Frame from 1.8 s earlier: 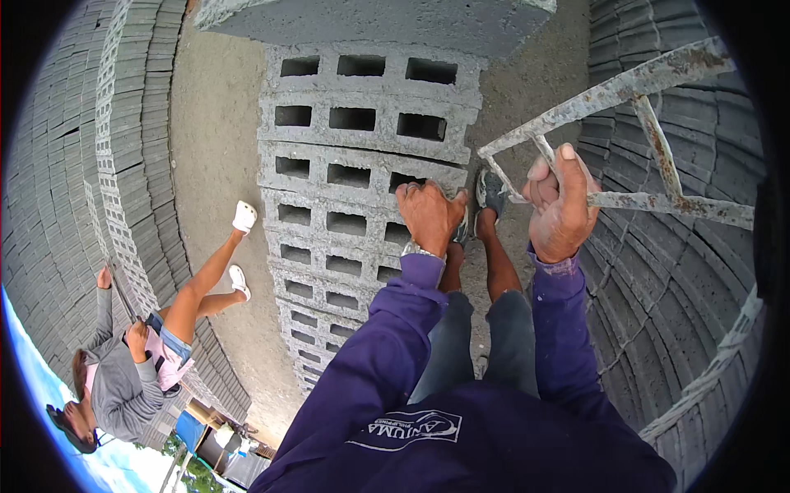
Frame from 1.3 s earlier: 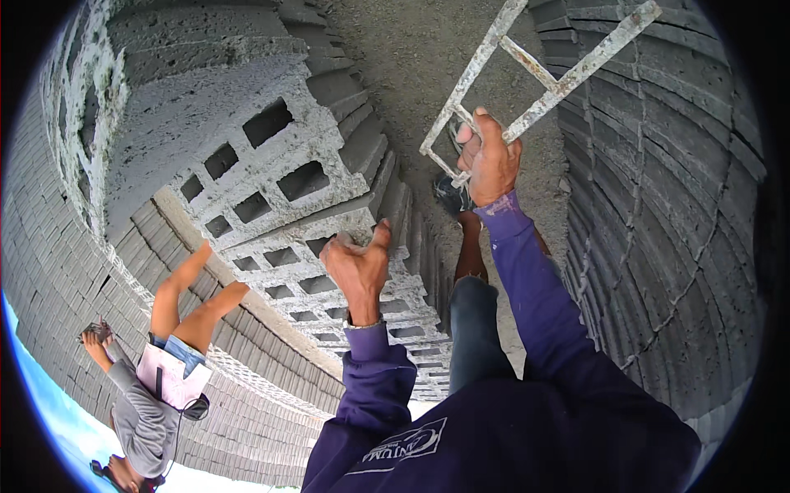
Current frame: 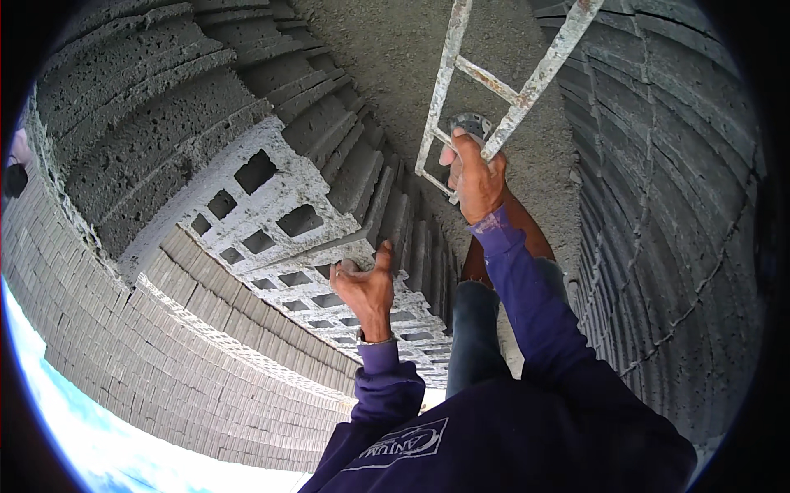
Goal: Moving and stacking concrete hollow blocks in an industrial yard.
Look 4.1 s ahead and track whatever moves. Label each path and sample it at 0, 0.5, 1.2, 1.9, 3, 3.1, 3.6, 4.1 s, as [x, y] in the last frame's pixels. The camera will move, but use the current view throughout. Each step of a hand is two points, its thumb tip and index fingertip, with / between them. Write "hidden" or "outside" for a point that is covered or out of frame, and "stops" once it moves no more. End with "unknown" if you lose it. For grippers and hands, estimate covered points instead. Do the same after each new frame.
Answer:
rusty white metal ladder-shaped frame: [486, 92] [430, 98] [472, 67] [454, 31] [397, 27] [390, 31] hidden [95, 420]
left hand: [382, 244]/[363, 268] [382, 254]/[357, 272] [352, 183]/[335, 212] [347, 204]/[331, 245] [356, 206]/[335, 232] [358, 205]/[337, 230] [351, 232]/[323, 223] [420, 351]/[422, 343]
right hand: [457, 131]/[449, 158] [422, 138]/[421, 163] [470, 123]/[463, 155] [418, 66]/[410, 95] [395, 73]/[395, 102] [392, 78]/[394, 105] [527, 222]/[539, 221] [153, 397]/[71, 384]

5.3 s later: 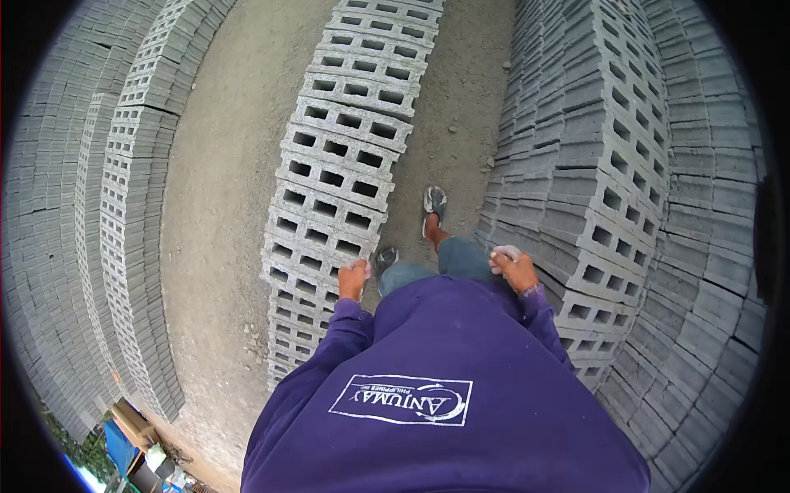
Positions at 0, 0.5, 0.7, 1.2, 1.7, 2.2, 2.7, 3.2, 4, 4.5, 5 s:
gray concrete hollow block: [311, 263] [311, 263] [311, 263] [311, 263] [306, 283] [336, 311] [403, 366] [548, 433] [563, 432] stops
gray concrete hollow block: [317, 237] [317, 237] [317, 237] [317, 237] [317, 237] [317, 237] [317, 237] [317, 237] [317, 237] [317, 237] [313, 261]
left hand: [362, 258]/[365, 261] [315, 338]/[319, 338] [323, 349]/[325, 348] [295, 319]/[293, 318] [271, 267]/[264, 264] [297, 324]/[286, 327] [328, 372]/[318, 370] [479, 440]/[449, 431] [528, 459]/[507, 442] [372, 313]/[369, 308] [278, 244]/[269, 237]
right hand: [495, 254]/[494, 251] [451, 329]/[452, 324] [417, 338]/[421, 334] [397, 348]/[400, 346] [311, 298]/[333, 293] [353, 314]/[368, 316] [410, 380]/[433, 379] [564, 436]/[574, 444] [584, 427]/[596, 423] [560, 455]/[564, 436] [323, 277]/[339, 278]

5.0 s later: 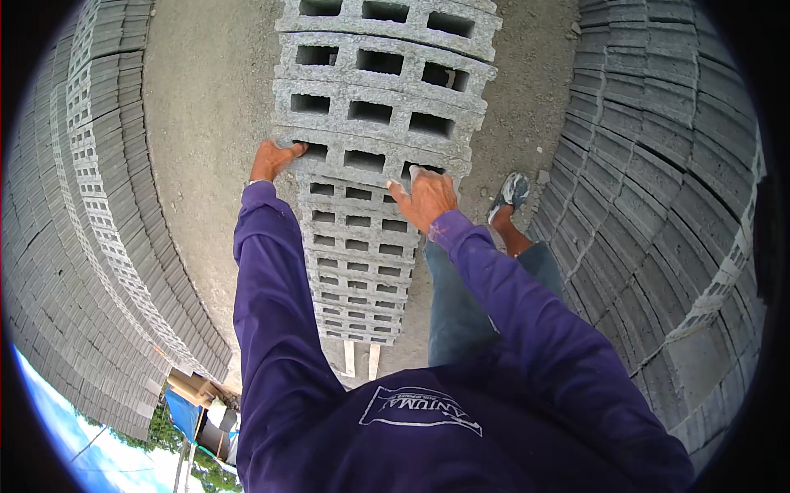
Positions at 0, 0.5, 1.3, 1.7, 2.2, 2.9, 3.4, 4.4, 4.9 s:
gray concrete hollow block: [365, 160] [400, 192] [702, 374] [722, 383] [714, 375] hidden hidden [720, 387] [720, 387]
gray concrete hollow block: [369, 111] [369, 111] [369, 111] [369, 111] [369, 111] [369, 111] [368, 123] [716, 266] [743, 339]
left hand: [302, 145]/[285, 140] [330, 213]/[311, 221] [610, 408]/[556, 420] [689, 409]/[677, 402] [687, 411]/[680, 388] [349, 146]/[324, 139] [298, 115]/[287, 119] [647, 330]/[594, 343] [726, 380]/[725, 358]
right hand: [391, 186]/[415, 182] [427, 194]/[448, 198] [694, 377]/[699, 373] [718, 375]/[716, 384] [709, 366]/[713, 363] [751, 259]/[742, 236] [381, 140]/[414, 146] [737, 296]/[742, 285] unknown

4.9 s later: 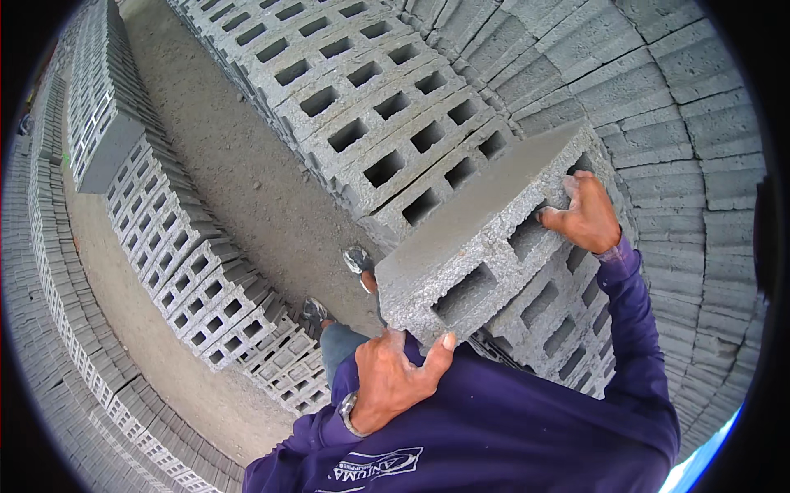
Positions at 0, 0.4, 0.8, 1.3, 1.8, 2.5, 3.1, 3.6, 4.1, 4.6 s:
gray concrete hollow block: [496, 240] [520, 237] [530, 223] [549, 200] [549, 200] [549, 200] [549, 200] [549, 200] [549, 200] hidden
gray concrete hollow block: [233, 343] [233, 343] [233, 343] [233, 343] [248, 341] [266, 329] [302, 219] [481, 176] [491, 182] [488, 185]
left hand: [446, 340]/[406, 340] [499, 317]/[449, 325] [464, 324]/[442, 297] [224, 372]/[220, 378] [226, 360]/[225, 365] [263, 381]/[267, 394] [255, 330]/[241, 363] [442, 269]/[396, 293] [465, 258]/[414, 278] [248, 317]/[249, 322]
right hand: [548, 211]/[570, 200] [559, 203]/[572, 174] [570, 192]/[584, 167] [263, 310]/[265, 297] [254, 346]/[271, 337] [278, 322]/[290, 305] [352, 198]/[390, 169] [533, 154]/[548, 139] [542, 149]/[558, 131] [438, 96]/[451, 83]

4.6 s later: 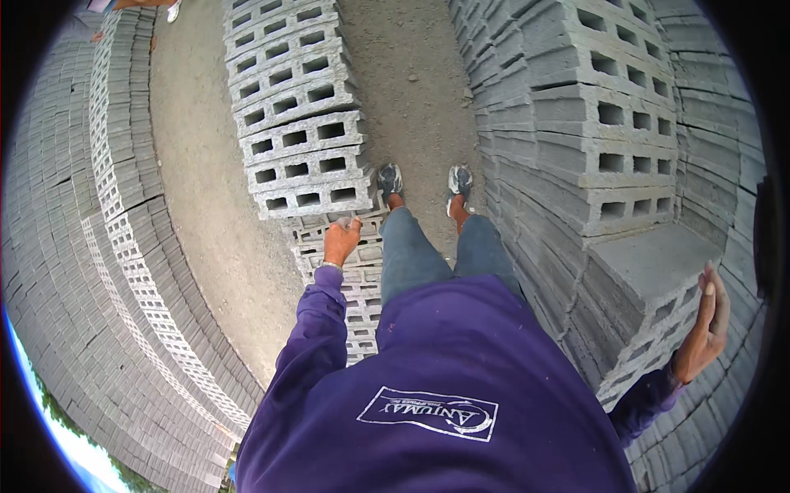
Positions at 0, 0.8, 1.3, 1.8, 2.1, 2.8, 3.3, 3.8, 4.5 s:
gray concrete hollow block: [307, 198] [315, 215] [368, 233] [518, 188] [647, 215] [661, 248] [667, 216] stops
gray concrete hollow block: [296, 170] [296, 170] [296, 170] [296, 170] [296, 170] [296, 170] [296, 170] [307, 179] [323, 188]
left hand: [358, 220]/[351, 222] [272, 223]/[265, 231] [320, 274]/[316, 283] [380, 266]/[348, 294] [567, 278]/[525, 276] [643, 305]/[608, 277] [549, 233]/[542, 212] [261, 186]/[247, 196] [285, 217]/[278, 231]
right hand: [713, 286]/[714, 268] [320, 212]/[344, 215] [384, 231]/[406, 228] [554, 210]/[587, 200] [679, 227]/[693, 234] [683, 253]/[695, 242] [723, 239]/[730, 234] [342, 175]/[357, 172] [345, 183]/[365, 181]

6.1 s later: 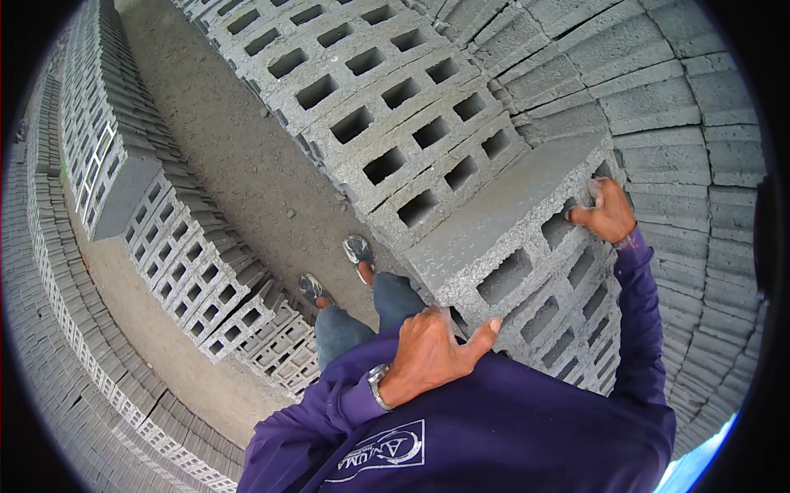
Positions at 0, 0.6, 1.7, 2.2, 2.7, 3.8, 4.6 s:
gray concrete hollow block: [233, 333] [233, 333] [243, 331] [254, 328] [235, 299] [487, 190] [315, 216]
left hand: [491, 327]/[445, 328] [478, 331]/[444, 296] [230, 354]/[231, 361] [258, 375]/[262, 384] [227, 375]/[225, 383] [461, 297]/[408, 284] [207, 336]/[205, 345]
right hand: [570, 216]/[590, 187] [576, 206]/[582, 182] [250, 330]/[273, 321] [274, 319]/[287, 307] [271, 289]/[299, 263] [546, 167]/[563, 145] [237, 303]/[250, 295]

